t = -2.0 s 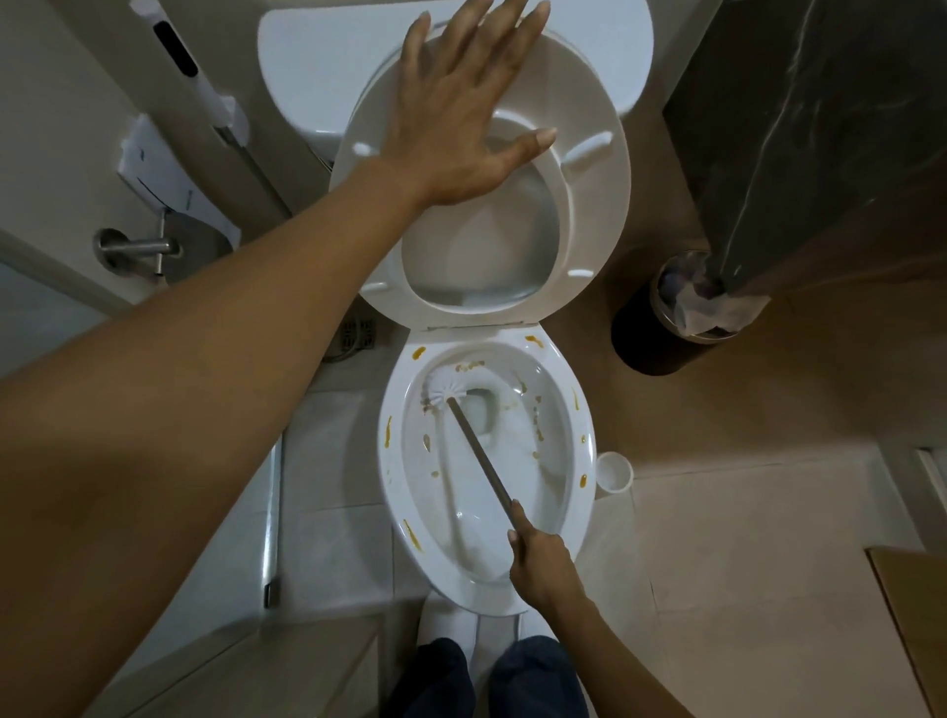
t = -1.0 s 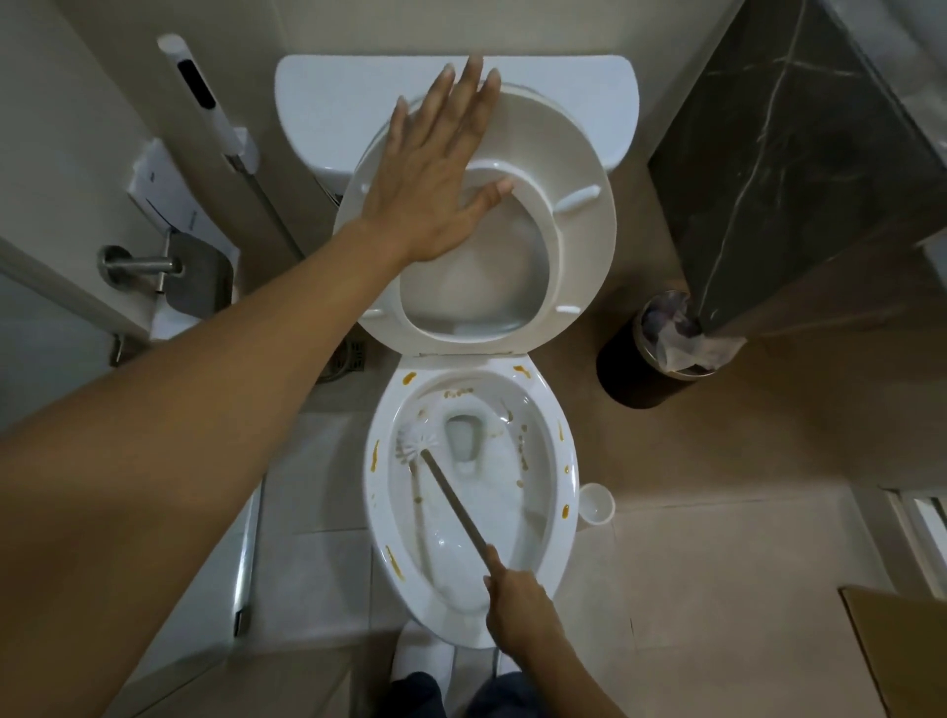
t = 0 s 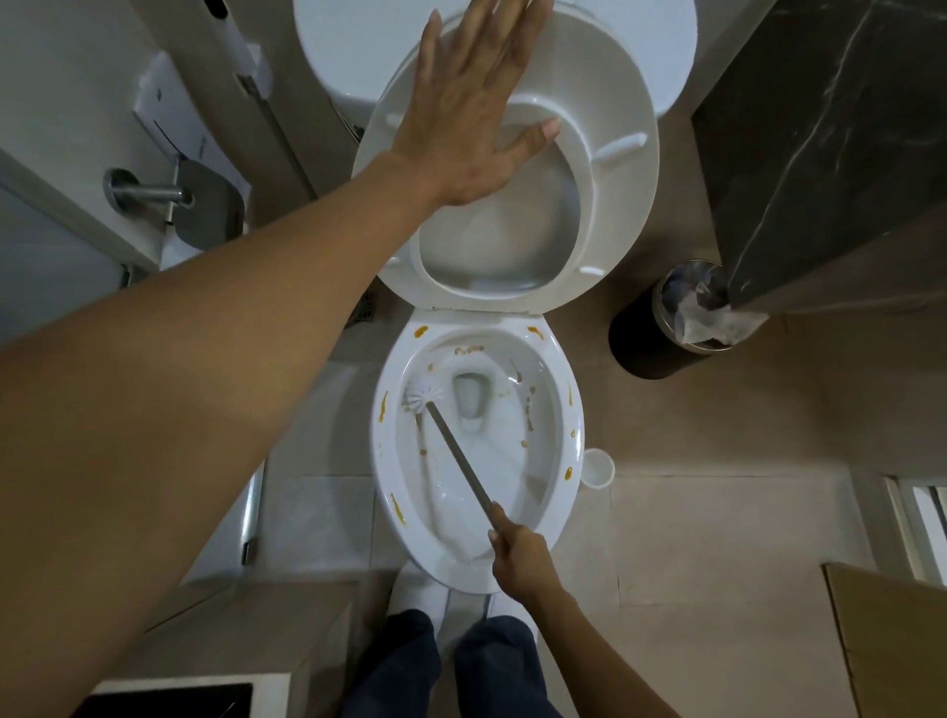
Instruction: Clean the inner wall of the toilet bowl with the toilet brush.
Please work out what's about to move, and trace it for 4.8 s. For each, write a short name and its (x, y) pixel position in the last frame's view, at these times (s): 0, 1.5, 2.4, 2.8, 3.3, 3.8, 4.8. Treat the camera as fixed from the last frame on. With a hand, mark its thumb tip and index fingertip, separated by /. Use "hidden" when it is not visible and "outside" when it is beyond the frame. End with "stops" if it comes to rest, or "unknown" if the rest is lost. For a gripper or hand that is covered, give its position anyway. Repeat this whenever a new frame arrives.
white toilet brush with grey handle: (460, 457) (470, 504) (481, 520) (472, 480) (476, 507) (478, 509) (466, 463)
right hand: (494, 526)/(493, 496) (516, 575)/(515, 556) (535, 586)/(537, 577) (513, 545)/(511, 524) (528, 571)/(529, 554) (531, 570)/(535, 562) (510, 512)/(511, 500)

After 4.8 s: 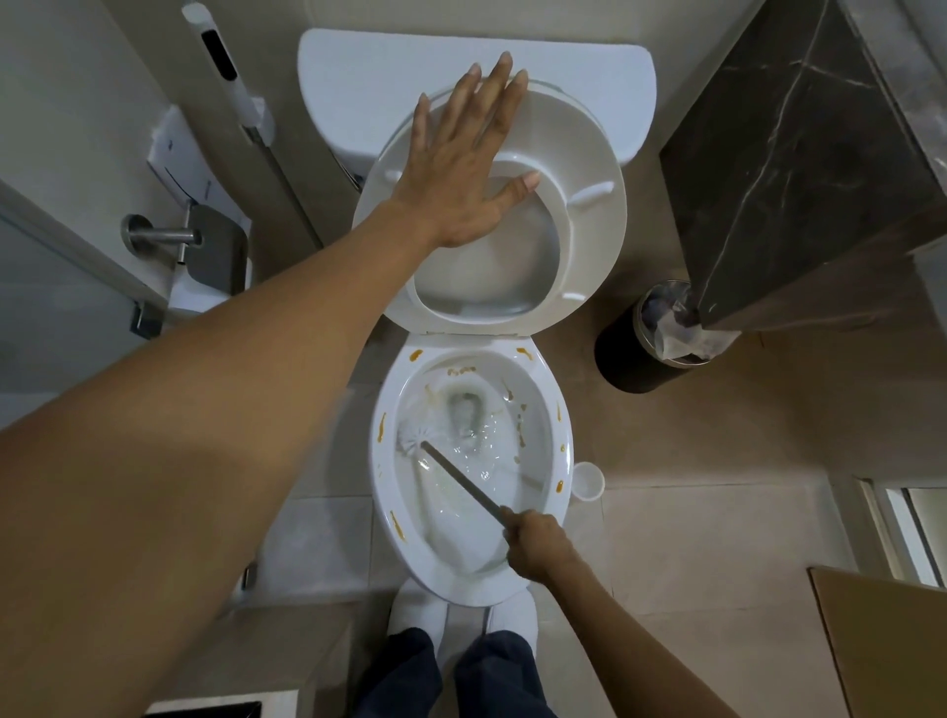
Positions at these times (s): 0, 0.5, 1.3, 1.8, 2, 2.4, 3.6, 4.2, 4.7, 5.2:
white toilet brush with grey handle: (462, 480) (499, 427) (492, 433) (508, 440) (495, 447) (507, 436) (516, 454) (500, 431) (472, 430) (471, 428)
right hand: (505, 525)/(505, 514) (524, 484)/(520, 470) (510, 486)/(506, 481) (516, 496)/(518, 479) (510, 498)/(508, 486) (518, 497)/(520, 480) (533, 507)/(533, 496) (517, 486)/(514, 475) (500, 483)/(496, 469) (508, 473)/(505, 469)

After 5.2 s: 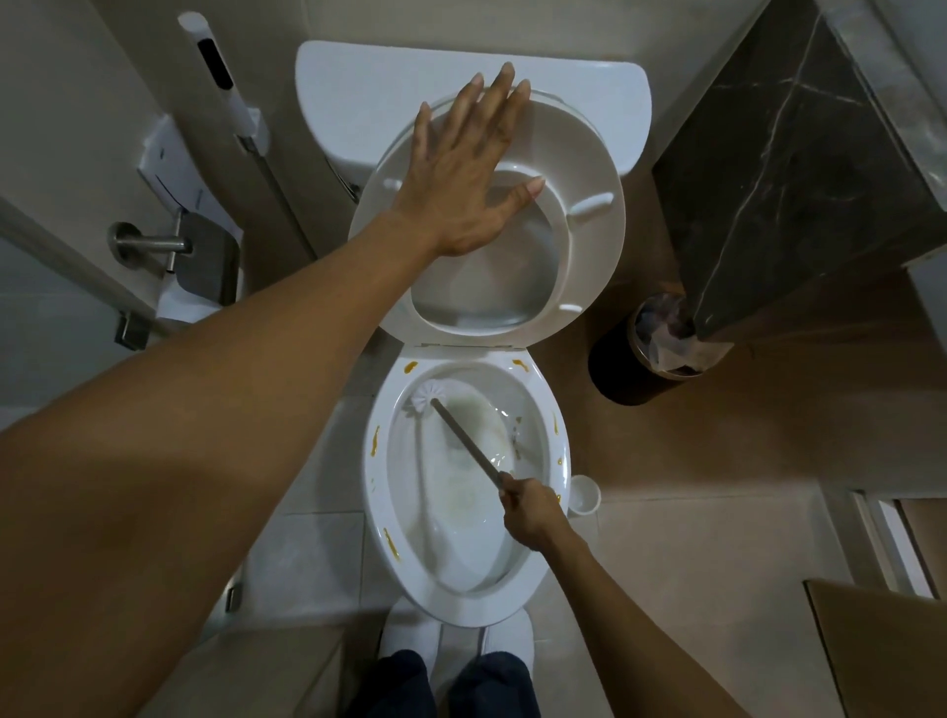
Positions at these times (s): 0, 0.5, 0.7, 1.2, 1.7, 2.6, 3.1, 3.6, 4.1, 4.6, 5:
white toilet brush with grey handle: (468, 440) (451, 487) (449, 454) (454, 495) (459, 499) (465, 534) (475, 573) (484, 572) (506, 584) (521, 559) (514, 553)
right hand: (506, 486)/(502, 481) (500, 523)/(503, 528) (486, 500)/(488, 508) (481, 547)/(478, 531) (497, 553)/(492, 546) (502, 584)/(496, 584) (523, 627)/(518, 633) (530, 620)/(526, 627) (557, 626)/(546, 631) (563, 585)/(565, 601) (557, 586)/(555, 595)

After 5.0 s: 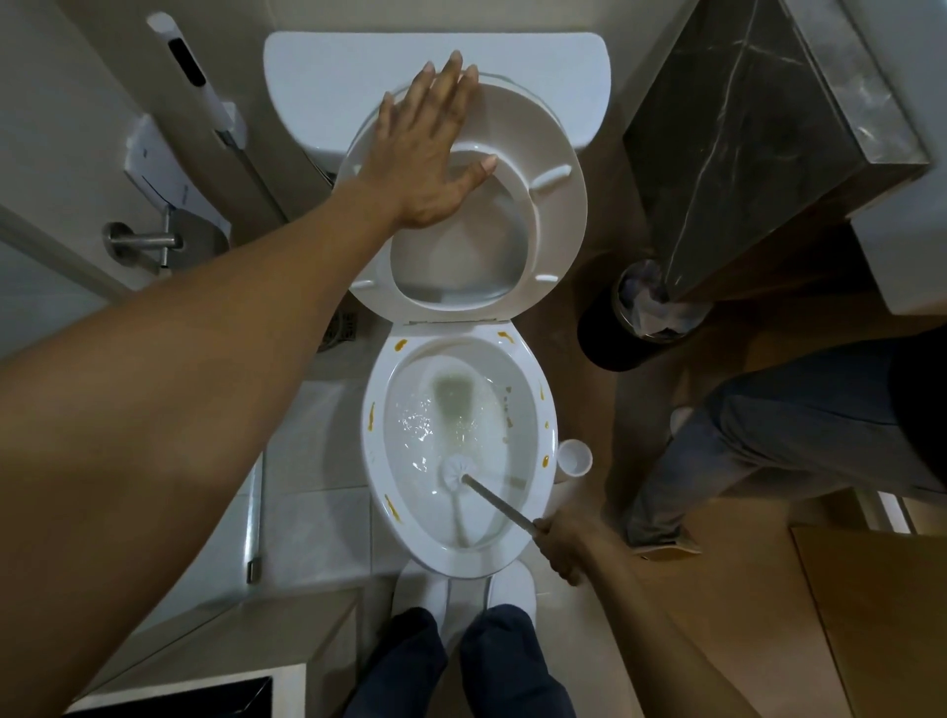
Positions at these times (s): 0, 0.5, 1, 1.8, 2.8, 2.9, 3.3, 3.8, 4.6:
white toilet brush with grey handle: (502, 506) (492, 491) (494, 491) (508, 528) (534, 507) (536, 469) (522, 445) (510, 429) (504, 431)
right hand: (541, 533)/(540, 541) (520, 525)/(518, 525) (520, 530)/(513, 527) (537, 584)/(527, 580) (559, 555)/(547, 553) (559, 516)/(550, 530) (537, 484)/(531, 494) (521, 467)/(517, 468) (511, 467)/(512, 465)

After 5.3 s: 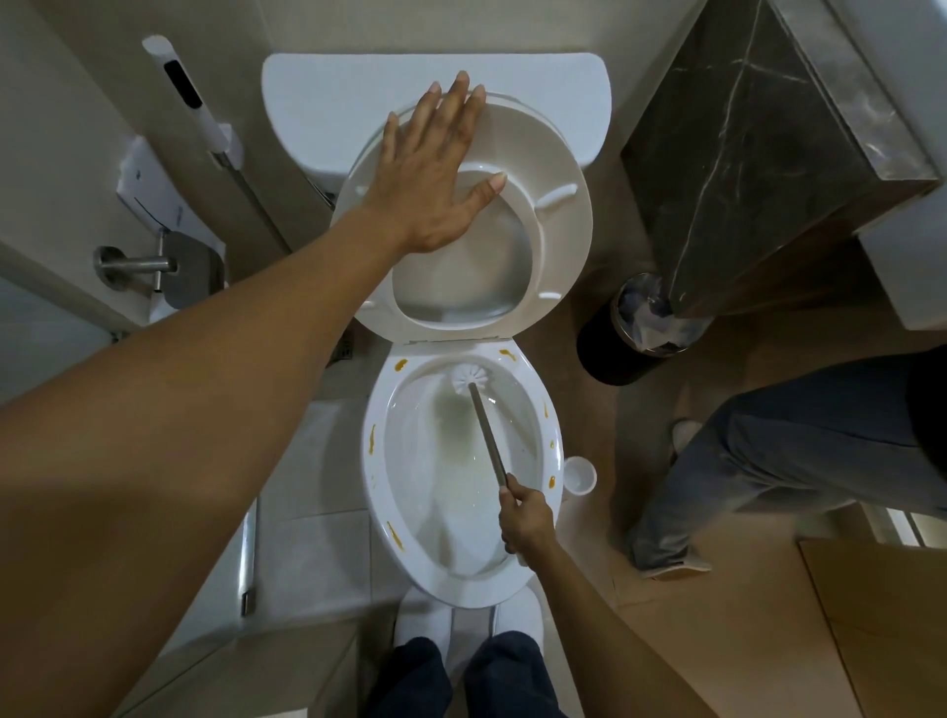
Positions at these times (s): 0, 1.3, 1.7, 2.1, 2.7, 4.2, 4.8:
white toilet brush with grey handle: (493, 447) (528, 523) (466, 443) (461, 448) (521, 517) (483, 505) (486, 487)
right hand: (504, 486)/(501, 481) (540, 578)/(532, 569) (489, 481)/(483, 478) (487, 487)/(484, 478) (528, 578)/(517, 576) (500, 539)/(500, 540) (508, 518)/(510, 516)

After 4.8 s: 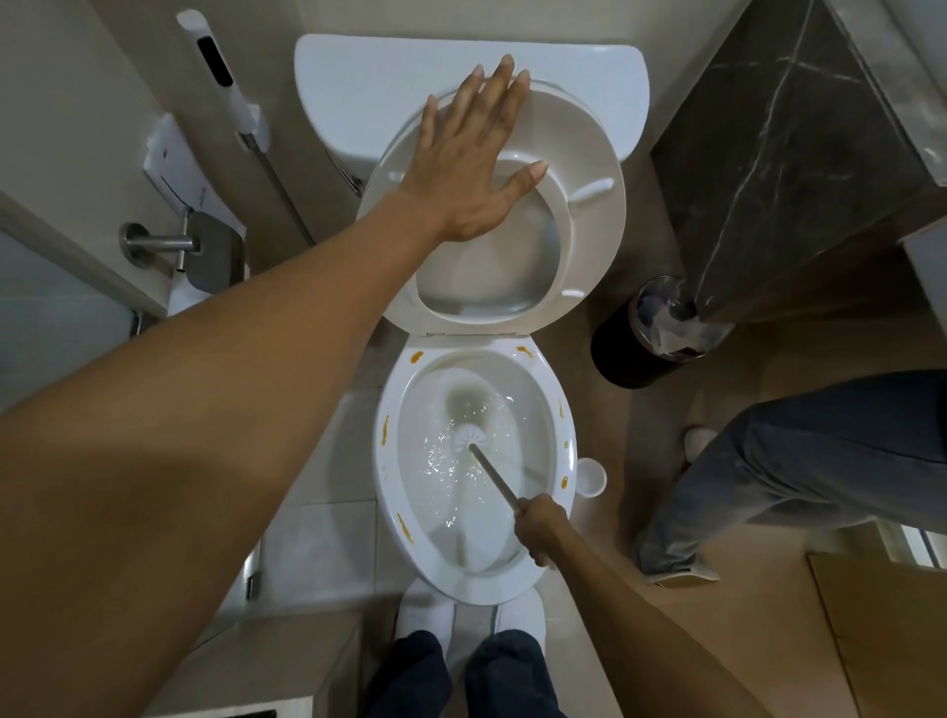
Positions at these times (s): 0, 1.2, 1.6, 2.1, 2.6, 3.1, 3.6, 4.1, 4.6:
white toilet brush with grey handle: (500, 484) (519, 451) (501, 453) (475, 503) (480, 513) (479, 474) (505, 437) (481, 470) (484, 489)
right hand: (522, 516)/(523, 514) (535, 490)/(530, 488) (519, 488)/(515, 481) (501, 544)/(498, 533) (511, 554)/(508, 551) (508, 508)/(505, 503) (521, 475)/(514, 468) (513, 503)/(506, 497) (517, 531)/(515, 515)

